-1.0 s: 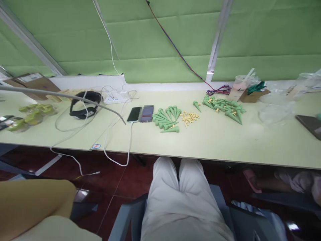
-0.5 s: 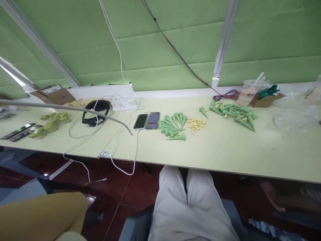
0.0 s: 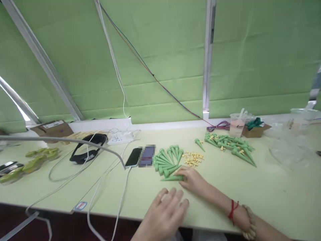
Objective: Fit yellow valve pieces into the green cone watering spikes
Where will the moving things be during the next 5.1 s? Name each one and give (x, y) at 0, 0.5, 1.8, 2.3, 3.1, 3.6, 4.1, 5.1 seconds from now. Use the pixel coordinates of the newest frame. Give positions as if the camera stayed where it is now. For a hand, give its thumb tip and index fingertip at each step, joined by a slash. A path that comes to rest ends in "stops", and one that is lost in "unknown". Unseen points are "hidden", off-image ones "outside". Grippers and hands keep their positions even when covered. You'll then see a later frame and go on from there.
green cone watering spike: (175, 178) (186, 148) (185, 159) (184, 159) (184, 158) (195, 164) (190, 161) (189, 160)
right hand: (179, 184)/(173, 176) (192, 147)/(192, 157) (187, 157)/(191, 159) (188, 155)/(191, 159) (189, 153)/(192, 161) (193, 154)/(197, 166) (191, 154)/(194, 169) (192, 153)/(195, 163)

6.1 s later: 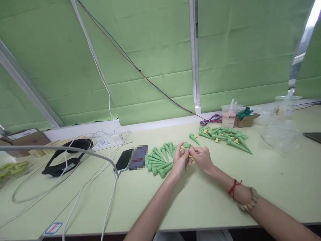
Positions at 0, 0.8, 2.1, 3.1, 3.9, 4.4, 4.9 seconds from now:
green cone watering spike: (187, 153) (180, 146) (181, 146) (181, 145) (185, 146) (185, 148) (182, 144)
small yellow valve piece: hidden (183, 146) (185, 141) (186, 144) (188, 150) (185, 153) (184, 148)
left hand: (192, 148)/(187, 143) (182, 142)/(178, 135) (183, 143)/(176, 133) (184, 144)/(179, 136) (184, 146)/(184, 138) (185, 148)/(185, 141) (182, 144)/(185, 148)
right hand: (190, 146)/(192, 160) (184, 149)/(184, 144) (188, 143)/(186, 141) (187, 143)/(186, 141) (187, 148)/(182, 154) (184, 153)/(188, 155) (185, 145)/(181, 152)

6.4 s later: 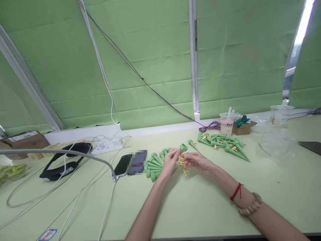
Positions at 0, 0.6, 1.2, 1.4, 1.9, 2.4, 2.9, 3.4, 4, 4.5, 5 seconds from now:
right hand: (183, 155)/(182, 158) (183, 154)/(179, 159) (181, 158)/(184, 164) (183, 153)/(181, 158) (183, 162)/(185, 163) (183, 153)/(179, 158) (183, 156)/(186, 163) (181, 157)/(180, 163) (180, 162)/(183, 162) (179, 159)/(181, 161) (181, 161)/(181, 164)

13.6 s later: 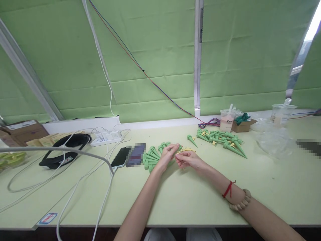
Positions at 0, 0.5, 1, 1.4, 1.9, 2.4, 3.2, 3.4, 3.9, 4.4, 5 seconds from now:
green cone watering spike: (177, 150) (173, 150) (172, 153) (172, 152) (170, 158) hidden hidden hidden hidden hidden hidden
green cone watering spike with yellow valve: (191, 139) (191, 139) (191, 139) (191, 139) (191, 139) (191, 139) (191, 140) (193, 142) (186, 134) (175, 141) (180, 137)
left hand: (180, 144)/(182, 149) (179, 144)/(179, 146) (171, 140)/(172, 144) (177, 144)/(172, 144) (160, 143)/(164, 141) (176, 149)/(178, 149) (168, 145)/(172, 146) (165, 145)/(170, 146) (175, 143)/(172, 140) (176, 141)/(177, 143) (179, 142)/(175, 138)
right hand: (175, 155)/(176, 159) (177, 153)/(180, 157) (173, 169)/(172, 166) (177, 168)/(176, 161) (176, 160)/(173, 158) (177, 169)/(172, 170) (194, 148)/(193, 150) (199, 147)/(195, 146) (195, 141)/(195, 140) (186, 144)/(183, 147) (188, 143)/(188, 147)

